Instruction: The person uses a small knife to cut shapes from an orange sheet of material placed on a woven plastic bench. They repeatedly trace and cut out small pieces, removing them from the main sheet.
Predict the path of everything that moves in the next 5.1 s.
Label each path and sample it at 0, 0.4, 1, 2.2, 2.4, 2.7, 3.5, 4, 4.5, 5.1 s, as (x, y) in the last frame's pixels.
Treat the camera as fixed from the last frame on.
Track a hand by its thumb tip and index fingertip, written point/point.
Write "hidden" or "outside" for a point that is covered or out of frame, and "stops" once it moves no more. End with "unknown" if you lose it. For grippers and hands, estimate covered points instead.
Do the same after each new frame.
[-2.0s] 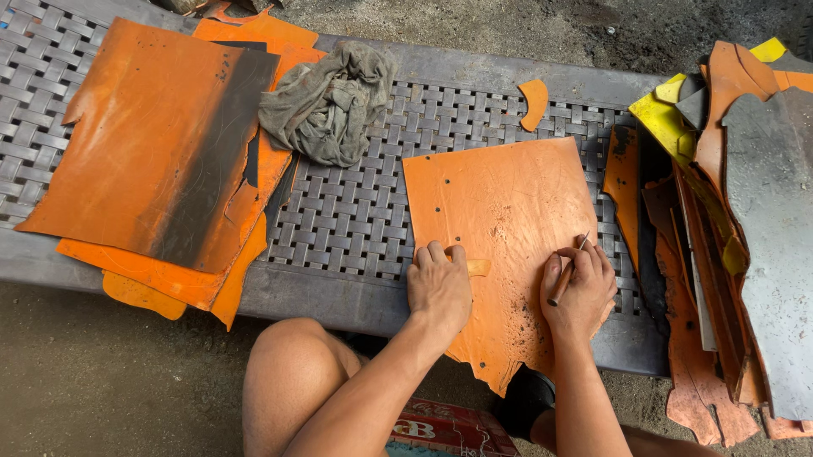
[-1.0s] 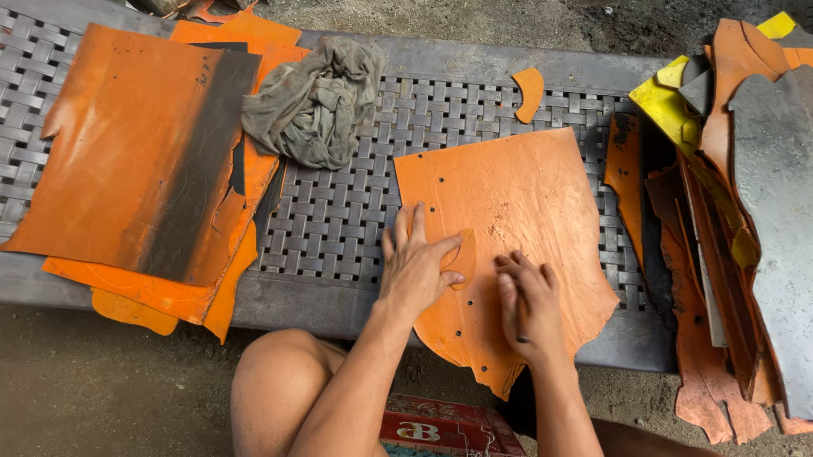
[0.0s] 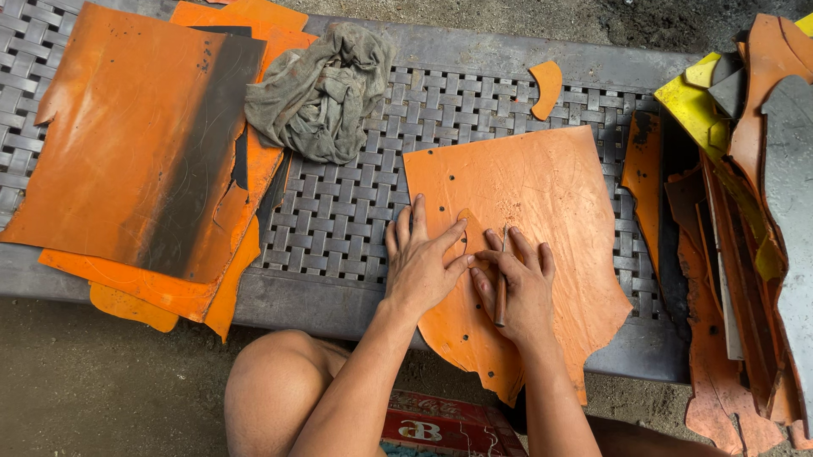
small wooden-handled pointed knife: (502, 286) (500, 287) (500, 286) (498, 286) (497, 285) (498, 286) (498, 281) (553, 246) (532, 205) (538, 270)
left hand: (472, 260)/(464, 226) (471, 261)/(463, 227) (472, 262)/(462, 225) (471, 263)/(460, 224) (472, 262)/(460, 223) (453, 246)/(460, 221) (457, 254)/(453, 245) (460, 258)/(466, 228) (463, 258)/(466, 232) (464, 250)/(463, 235)
right hand: (475, 271)/(480, 255) (475, 271)/(479, 255) (475, 269)/(478, 257) (475, 271)/(478, 255) (474, 270)/(477, 255) (475, 272)/(478, 256) (477, 270)/(479, 255) (520, 226)/(510, 222) (505, 191)/(491, 205) (513, 245)/(509, 256)

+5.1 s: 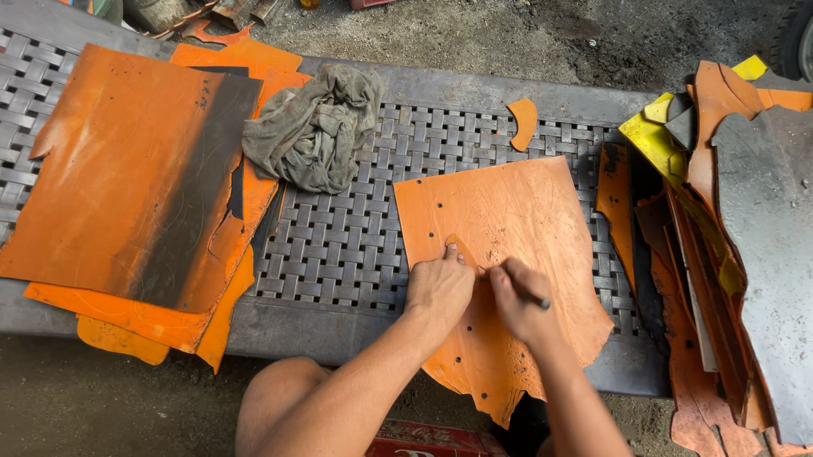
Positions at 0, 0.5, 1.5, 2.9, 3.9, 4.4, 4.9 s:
small curved orange template piece: (464, 254) hidden hidden hidden (457, 269) stops
small wooden-handled pointed knife: (523, 292) (509, 333) (518, 325) (506, 324) (443, 229) stops
left hand: (452, 276)/(451, 262) (461, 260)/(463, 261) (468, 260)/(469, 261) (467, 271)/(467, 266) (474, 272)/(467, 270) (477, 274)/(467, 272) (480, 275)/(467, 272)
right hand: (498, 269)/(496, 280) (484, 304)/(471, 307) (485, 296)/(479, 305) (473, 298)/(475, 306) (422, 250)/(440, 262) (424, 252)/(443, 262) (427, 243)/(445, 250)

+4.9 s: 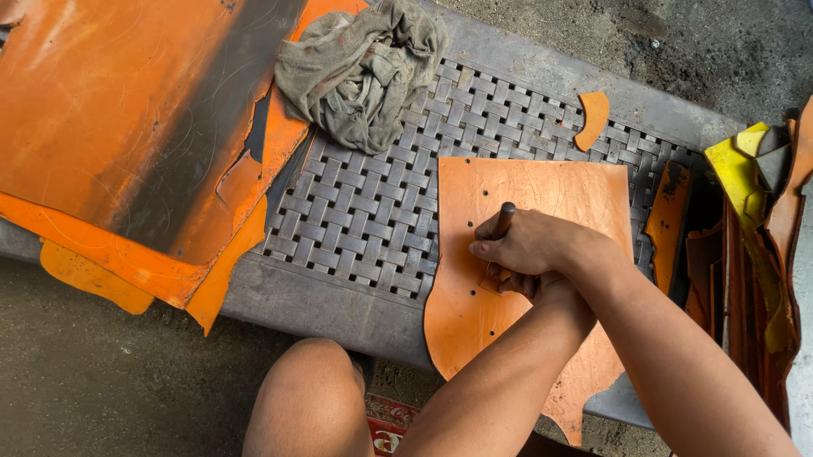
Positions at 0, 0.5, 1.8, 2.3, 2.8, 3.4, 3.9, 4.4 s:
small curved orange template piece: (492, 279) (490, 270) (468, 305) (475, 363) (484, 348) (535, 304) (537, 272) (538, 270)
small wooden-handled pointed knife: (499, 232) (498, 204) (620, 361) (619, 383) (613, 380) (558, 351) (554, 337) (555, 335)
left hand: (520, 292)/(504, 285) (519, 291)/(501, 284) (476, 354)/(462, 325) (444, 371)/(451, 339) (471, 355)/(481, 320) (540, 311)/(528, 276) (532, 295)/(527, 264) (531, 295)/(528, 265)
right hand: (476, 246)/(493, 258) (461, 213)/(477, 223) (618, 334)/(628, 333) (621, 362)/(628, 354) (613, 357)/(618, 346) (532, 339)/(544, 315) (527, 319)/(541, 299) (530, 317)/(541, 296)

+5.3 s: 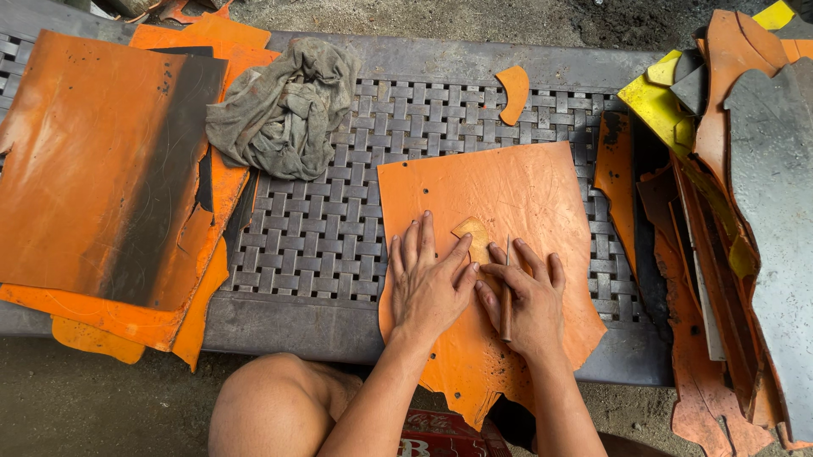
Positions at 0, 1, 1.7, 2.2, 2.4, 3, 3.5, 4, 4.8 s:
small wooden-handled pointed knife: (507, 301) (507, 304) (505, 308) (545, 200) (534, 188) (538, 192) (544, 226) (558, 346) (493, 347)
left hand: (475, 266)/(469, 238) (453, 263)/(467, 239) (464, 270)/(467, 245) (468, 268)/(469, 257) (467, 272)/(470, 250) (467, 276)/(470, 252) (464, 274)/(470, 253) (474, 258)/(474, 264) (489, 254)/(490, 255)
right hand: (479, 287)/(485, 265) (476, 288)/(483, 274) (481, 294)/(485, 280) (518, 187)/(508, 207) (503, 179)/(498, 206) (505, 181)/(500, 208) (510, 209)/(512, 232) (537, 303)/(519, 309) (479, 320)/(481, 310)

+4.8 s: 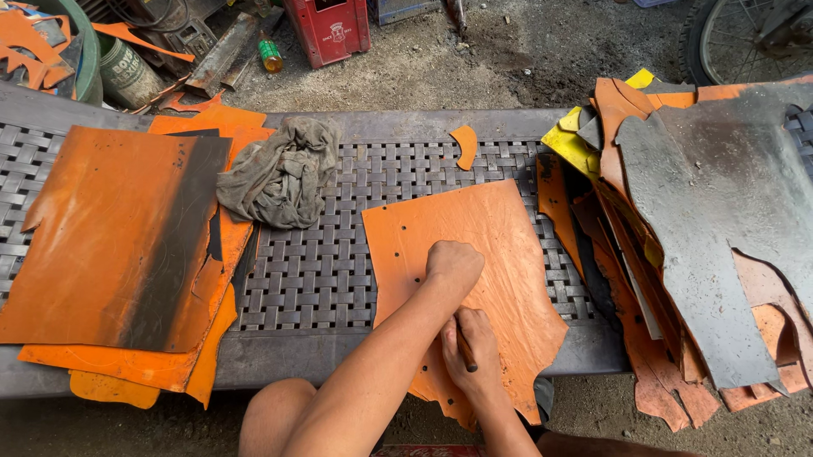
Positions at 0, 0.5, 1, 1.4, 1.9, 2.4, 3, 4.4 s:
small curved orange template piece: hidden (443, 269) (441, 282) (438, 279) (441, 278) (439, 266) (443, 266) (452, 345)
small wooden-handled pointed knife: (462, 343) (532, 250) (430, 239) (430, 235) (398, 246) (437, 209) (595, 220) (519, 329)
left hand: (454, 273)/(455, 274) (474, 282)/(464, 277) (472, 285)/(462, 279) (472, 286)/(461, 280) (470, 286)/(458, 279) (464, 286)/(451, 278) (469, 279)/(458, 271) (427, 370)/(434, 352)
right hand: (449, 320)/(450, 314) (503, 221)/(490, 224) (415, 252)/(433, 260) (411, 252)/(432, 258) (383, 255)/(394, 250) (415, 213)/(427, 229) (568, 196)/(566, 201) (517, 316)/(521, 305)

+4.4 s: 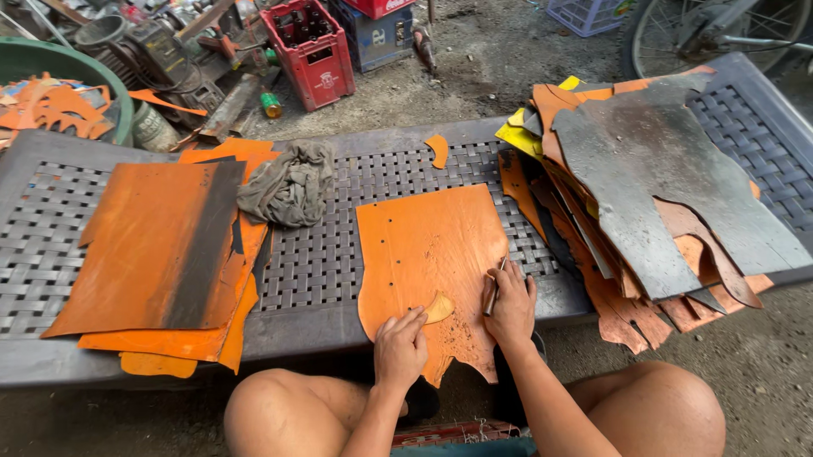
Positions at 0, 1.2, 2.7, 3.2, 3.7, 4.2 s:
small curved orange template piece: (438, 308) (440, 319) (441, 326) (434, 310) (436, 302) (445, 272)
small wooden-handled pointed knife: (493, 289) (493, 300) (493, 315) (494, 318) (501, 324) (476, 288)
left hand: (419, 331)/(424, 316) (420, 340)/(425, 325) (418, 339)/(420, 325) (412, 305)/(423, 289) (433, 322)/(427, 296) (440, 290)/(436, 264)
right hand: (489, 278)/(492, 271) (492, 291)/(491, 285) (491, 304)/(487, 296) (488, 306)/(487, 299) (491, 306)/(492, 295) (453, 291)/(458, 272)

